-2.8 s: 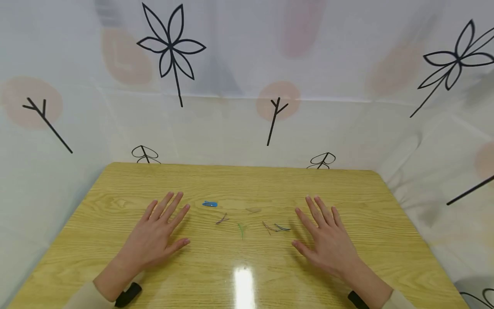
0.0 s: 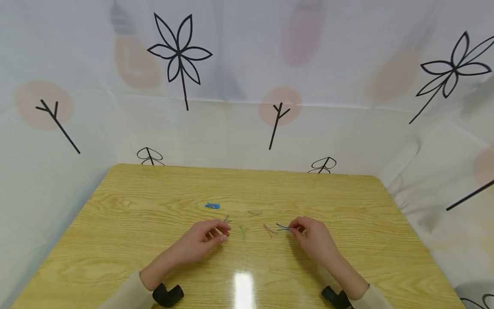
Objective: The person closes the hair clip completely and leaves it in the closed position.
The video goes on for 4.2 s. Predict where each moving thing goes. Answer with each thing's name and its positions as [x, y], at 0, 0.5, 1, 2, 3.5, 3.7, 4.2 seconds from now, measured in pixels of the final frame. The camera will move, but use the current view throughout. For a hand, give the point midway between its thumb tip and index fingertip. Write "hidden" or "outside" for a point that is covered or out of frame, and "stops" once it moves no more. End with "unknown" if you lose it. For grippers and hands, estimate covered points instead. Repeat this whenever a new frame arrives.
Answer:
blue hair clip: [284, 227] [273, 233] [259, 240] [247, 244] stops
left hand: [235, 235] [241, 236] [246, 239] [251, 248] [252, 243] stops
right hand: [296, 230] [286, 236] [272, 243] [259, 244] [258, 243] [258, 244] [258, 247]

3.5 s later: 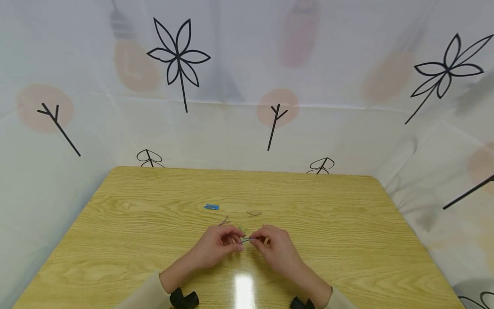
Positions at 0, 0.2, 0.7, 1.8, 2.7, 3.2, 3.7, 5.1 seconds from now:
blue hair clip: [246, 240] [247, 240] [246, 241] [246, 247] [244, 253] stops
left hand: [251, 243] [251, 242] [248, 243] [246, 249] [246, 253] [245, 255] [245, 254] [246, 244]
right hand: [257, 242] [257, 243] [257, 247] [257, 250] [254, 255] [252, 255] [253, 251] [279, 234]

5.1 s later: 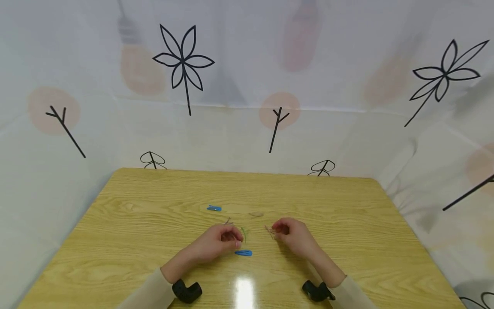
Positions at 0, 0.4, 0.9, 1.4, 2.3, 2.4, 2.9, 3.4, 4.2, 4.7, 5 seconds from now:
pink hair clip: [271, 232] [271, 232] [271, 232] [271, 232] [272, 233] [272, 233] [269, 231] [266, 227] stops
left hand: [248, 245] [260, 235] [274, 228] [275, 234] [274, 233] [274, 233] [273, 232] [271, 229] [268, 226] stops
right hand: [281, 234] [281, 234] [281, 235] [281, 235] [281, 235] [281, 234] [281, 232] [278, 228] stops

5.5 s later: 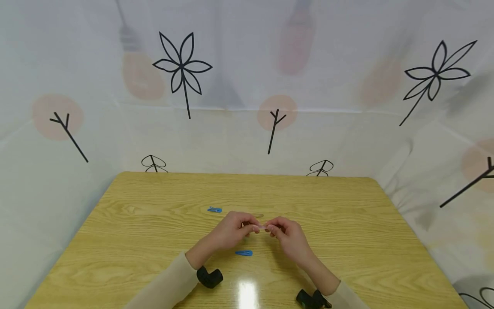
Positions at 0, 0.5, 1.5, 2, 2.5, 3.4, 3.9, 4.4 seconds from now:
pink hair clip: [262, 227] [262, 229] [246, 244] [243, 247] stops
left hand: [266, 230] [265, 232] [251, 246] [248, 250] [250, 247] [246, 232] stops
right hand: [274, 228] [273, 230] [257, 246] [255, 248] [255, 248] [253, 243] [254, 241] [257, 241]

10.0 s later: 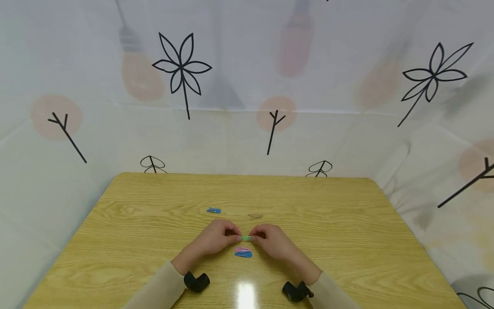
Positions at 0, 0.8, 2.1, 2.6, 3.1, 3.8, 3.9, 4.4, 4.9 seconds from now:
left hand: [248, 240] [248, 240] [238, 230] [235, 227] [235, 229] stops
right hand: [256, 240] [255, 242] [253, 232] [247, 231] [243, 233] [237, 233] [237, 233] [238, 235] [242, 231]

